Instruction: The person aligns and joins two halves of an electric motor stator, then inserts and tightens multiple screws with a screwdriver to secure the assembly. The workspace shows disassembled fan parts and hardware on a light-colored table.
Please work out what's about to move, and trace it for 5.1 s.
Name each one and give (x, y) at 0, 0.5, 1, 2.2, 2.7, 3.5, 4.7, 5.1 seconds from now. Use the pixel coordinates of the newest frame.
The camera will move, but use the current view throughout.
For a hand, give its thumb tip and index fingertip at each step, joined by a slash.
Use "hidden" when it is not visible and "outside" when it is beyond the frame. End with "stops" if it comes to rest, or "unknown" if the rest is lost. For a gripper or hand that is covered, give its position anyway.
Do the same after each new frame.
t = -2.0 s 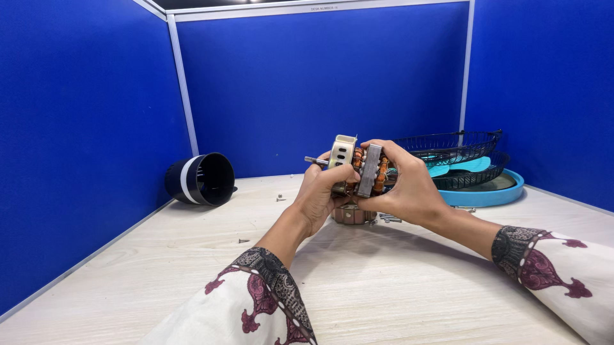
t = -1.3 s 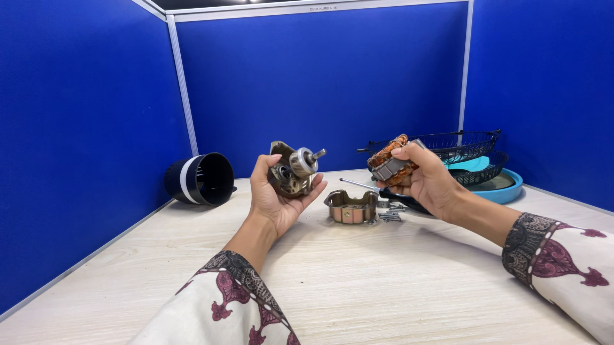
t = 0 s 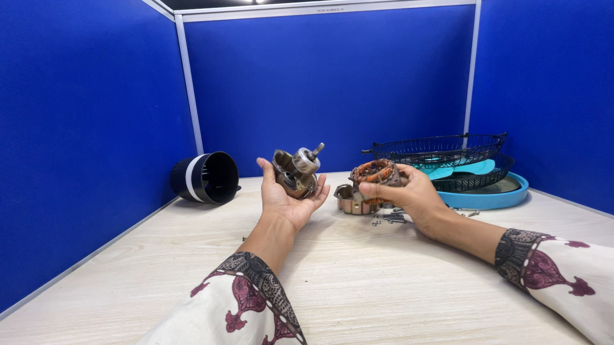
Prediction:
vented metal motor housing with rotor and shaft: (296, 173) (296, 168) (300, 169) (307, 169) (329, 172) (342, 173) (345, 172) (334, 177)
stator with copper windings: (376, 180) (391, 168) (410, 169) (393, 165) (379, 171) (381, 176) (379, 180) (361, 178)
left hand: (260, 162)/(296, 167) (267, 152)/(299, 166) (271, 161)/(308, 155) (276, 152)/(310, 167) (326, 151)/(335, 161) (348, 164)/(350, 164) (351, 162)/(342, 153) (330, 155)/(340, 172)
right hand: (363, 192)/(370, 175) (399, 142)/(387, 157) (426, 147)/(393, 162) (361, 195)/(391, 132) (357, 207)/(372, 146) (363, 215)/(374, 159) (361, 188)/(368, 178) (356, 213)/(361, 153)

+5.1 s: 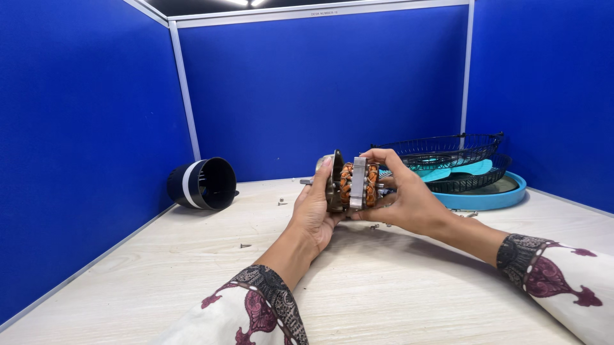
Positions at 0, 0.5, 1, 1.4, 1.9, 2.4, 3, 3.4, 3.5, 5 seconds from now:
vented metal motor housing with rotor and shaft: (332, 182) (340, 176) (338, 177) (342, 178) (340, 185) (339, 180) (346, 185) stops
stator with copper windings: (359, 183) (360, 179) (354, 187) (355, 185) (358, 186) (363, 182) (366, 185) stops
left hand: (328, 160)/(338, 176) (341, 158)/(349, 170) (339, 161)/(348, 173) (337, 162)/(356, 176) (351, 169)/(362, 181) (352, 166)/(361, 173) (360, 164)/(370, 178) (362, 165)/(374, 180) (362, 169)/(370, 188) (356, 163)/(372, 185)
right hand: (354, 218)/(358, 158) (357, 211)/(368, 152) (358, 201)/(359, 176) (349, 218)/(360, 152) (358, 220)/(358, 161) (357, 201)/(361, 160) (359, 210)/(364, 163) (365, 208)/(368, 167) (363, 213)/(366, 171) (361, 217)/(363, 170)

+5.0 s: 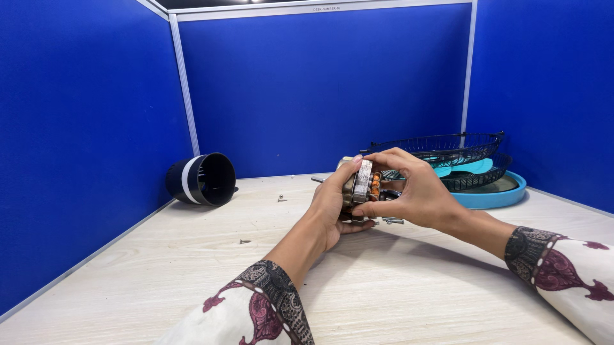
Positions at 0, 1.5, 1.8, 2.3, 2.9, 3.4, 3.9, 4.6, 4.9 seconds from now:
vented metal motor housing with rotor and shaft: (347, 183) (351, 171) (357, 170) (356, 180) (358, 188) (357, 183) (337, 175) (301, 188) (302, 190)
stator with copper windings: (365, 184) (370, 179) (375, 180) (377, 184) (378, 191) (376, 189) (355, 180) (305, 171) (306, 173)
brass-colored motor end cover: hidden hidden hidden hidden hidden hidden hidden (352, 200) (361, 158)
left hand: (356, 158)/(371, 181) (355, 156)/(335, 153) (362, 166)/(338, 156) (361, 170)/(341, 168) (370, 183)/(342, 172) (368, 180)/(339, 154) (376, 192)/(344, 163) (299, 157)/(303, 174) (300, 160)/(298, 177)
right hand: (360, 213)/(362, 166) (373, 154)/(363, 164) (383, 154)/(374, 159) (381, 151)/(373, 160) (378, 157)/(374, 177) (378, 157)/(382, 169) (389, 151)/(374, 160) (367, 211)/(365, 202) (377, 162)/(369, 162)

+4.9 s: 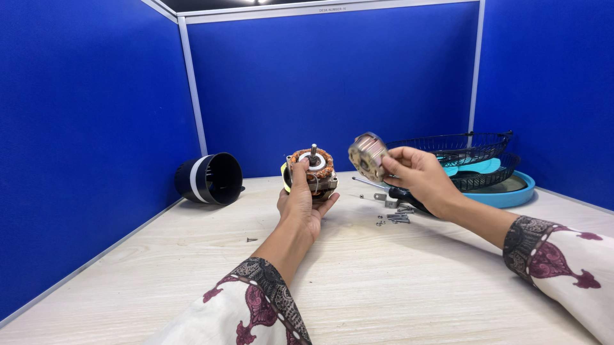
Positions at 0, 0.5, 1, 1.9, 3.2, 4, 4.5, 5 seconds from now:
vented metal motor housing with rotor and shaft: (309, 189) (305, 186) (303, 180) (331, 187) (331, 182) (331, 185) (340, 186) (355, 184)
stator with copper windings: (313, 172) (322, 177) (324, 180) (343, 186) (353, 189) (351, 189) (356, 188) (369, 184)
brass-colored motor end cover: (368, 157) (392, 158) (377, 161) (372, 189) (377, 185) (375, 187) (378, 191) (389, 190)
left hand: (307, 158)/(305, 176) (326, 163)/(308, 177) (335, 172)/(311, 178) (323, 166)/(341, 179) (348, 169)/(339, 175) (345, 171)/(338, 176) (336, 168)/(347, 177) (356, 168)/(352, 162)
right hand: (385, 161)/(376, 161) (382, 150)/(404, 145) (394, 139)/(382, 155) (368, 166)/(358, 182) (379, 160)/(380, 168) (368, 158)/(359, 179) (360, 177)/(372, 179) (371, 172)/(369, 177)

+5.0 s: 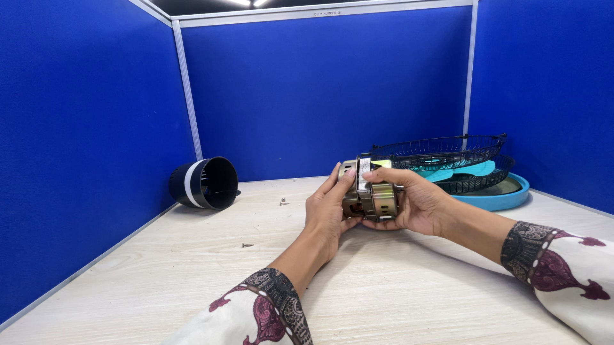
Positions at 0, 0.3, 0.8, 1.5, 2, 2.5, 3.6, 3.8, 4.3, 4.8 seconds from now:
vented metal motor housing with rotor and shaft: (350, 187) (361, 176) (366, 173) (369, 175) (361, 184) (360, 179) (360, 179) (359, 181) (362, 181) (362, 186)
stator with copper windings: (365, 187) (378, 180) (385, 177) (388, 177) (379, 185) (379, 181) (379, 181) (378, 183) (383, 184) (383, 188)
brass-colored motor end cover: (384, 193) (394, 187) (401, 183) (405, 181) (397, 186) (398, 184) (398, 184) (397, 188) (401, 188) (401, 192)
left hand: (351, 171)/(348, 165) (367, 170)/(356, 154) (372, 166)/(361, 149) (376, 175)/(364, 152) (372, 177)/(356, 156) (367, 178)/(359, 189) (370, 175)/(363, 194) (369, 175)/(362, 196) (376, 178)/(366, 195) (379, 180)/(368, 192)
right hand: (366, 175)/(364, 180) (377, 168)/(366, 170) (385, 167)/(376, 165) (388, 167)/(375, 164) (384, 176)/(369, 171) (380, 177)/(375, 168) (380, 174)/(376, 168) (380, 172)/(375, 175) (386, 172)/(377, 171) (383, 178)/(372, 177)

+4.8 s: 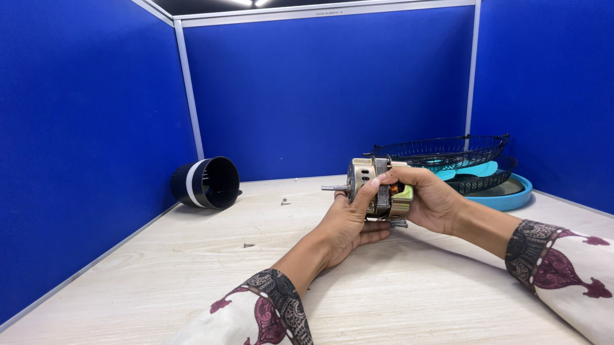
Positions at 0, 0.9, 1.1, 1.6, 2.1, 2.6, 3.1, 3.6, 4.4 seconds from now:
vented metal motor housing with rotor and shaft: (362, 186) (354, 191) (356, 192) (362, 188) (361, 189) (328, 180) (312, 183) (313, 186) (319, 186)
stator with copper windings: (383, 188) (373, 193) (375, 194) (382, 190) (381, 190) (343, 178) (329, 181) (328, 185) (335, 180)
brass-colored motor end cover: (401, 192) (392, 194) (394, 195) (401, 191) (399, 192) (359, 170) (344, 176) (344, 178) (349, 170)
silver screw: hidden hidden hidden hidden hidden hidden (394, 216) (352, 187) hidden
left hand: (379, 179)/(369, 192) (369, 176)/(371, 198) (372, 174)/(379, 197) (381, 182)/(361, 192) (392, 192)/(389, 198) (346, 156)/(359, 173) (341, 165)/(339, 179) (342, 163)/(343, 183) (322, 165)/(333, 174)
right hand: (384, 177)/(372, 176) (381, 176)/(369, 183) (382, 176)/(368, 185) (392, 157)/(364, 182) (396, 148)/(370, 169) (381, 160)/(373, 167) (399, 219)/(396, 212) (362, 187)/(351, 181) (346, 196)/(365, 168)

